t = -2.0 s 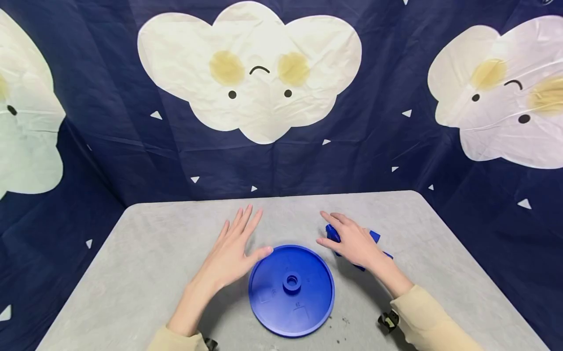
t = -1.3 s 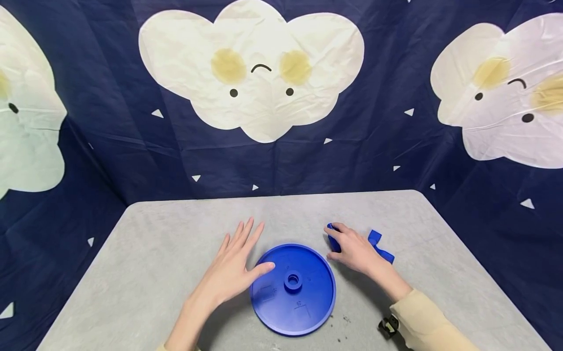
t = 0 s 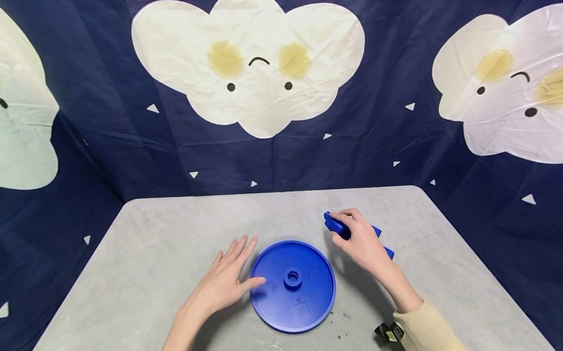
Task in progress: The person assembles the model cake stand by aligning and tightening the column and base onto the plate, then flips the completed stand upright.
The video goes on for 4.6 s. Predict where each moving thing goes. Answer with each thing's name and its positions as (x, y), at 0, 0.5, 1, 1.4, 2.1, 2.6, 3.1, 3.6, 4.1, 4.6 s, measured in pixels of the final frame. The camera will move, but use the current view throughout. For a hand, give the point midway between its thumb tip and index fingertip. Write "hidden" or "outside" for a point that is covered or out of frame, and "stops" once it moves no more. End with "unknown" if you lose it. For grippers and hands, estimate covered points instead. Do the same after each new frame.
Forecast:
blue cylindrical column: (338, 226) (340, 226) (331, 233) (322, 240) (316, 245) (307, 251) (299, 259) (294, 265) stops
left hand: (252, 259) (249, 266) (249, 275) (248, 280) unknown
right hand: (324, 224) (327, 223) (321, 227) (314, 230) (301, 246) (295, 249) (288, 256) (281, 260) stops

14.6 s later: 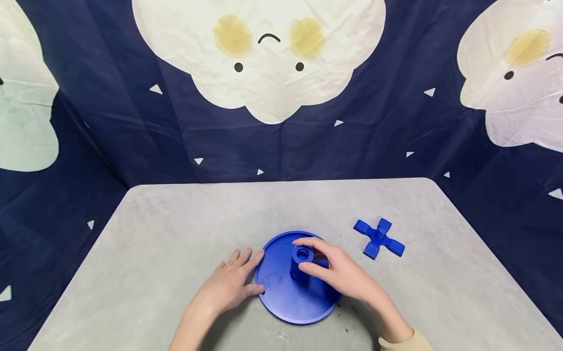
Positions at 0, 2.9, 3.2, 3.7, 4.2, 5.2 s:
blue cross-shaped base: (378, 237) (379, 236) (379, 231) (379, 226) (372, 226) (323, 233)
right hand: (289, 255) (387, 246) (388, 237) (382, 219) (377, 210) (313, 233)

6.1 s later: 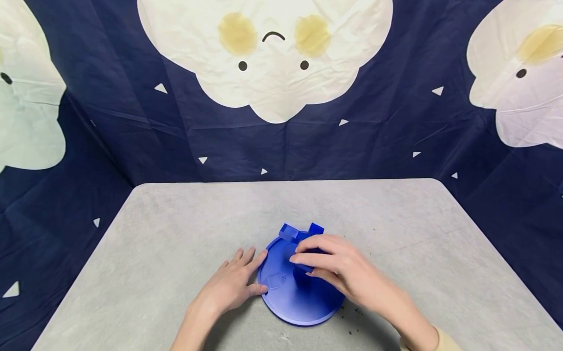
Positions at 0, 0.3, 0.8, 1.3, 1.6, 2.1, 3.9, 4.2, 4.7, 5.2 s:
right hand: (291, 271) (286, 282) (290, 273) (316, 261) (313, 269) (322, 249) (314, 259) (316, 266) (313, 254) (314, 263)

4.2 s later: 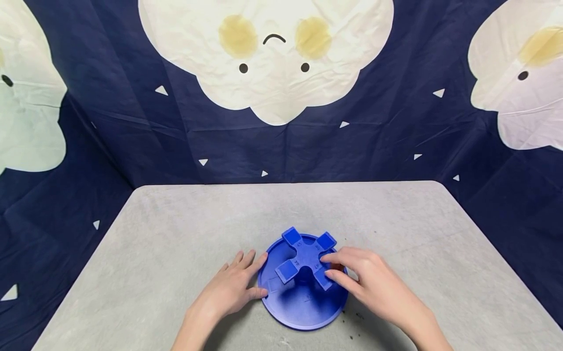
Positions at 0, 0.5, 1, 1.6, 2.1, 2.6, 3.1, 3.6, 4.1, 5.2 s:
right hand: (317, 269) (314, 257) (314, 266) (317, 256) (317, 264) (317, 259) (316, 253) (320, 259) (303, 266) (295, 270)

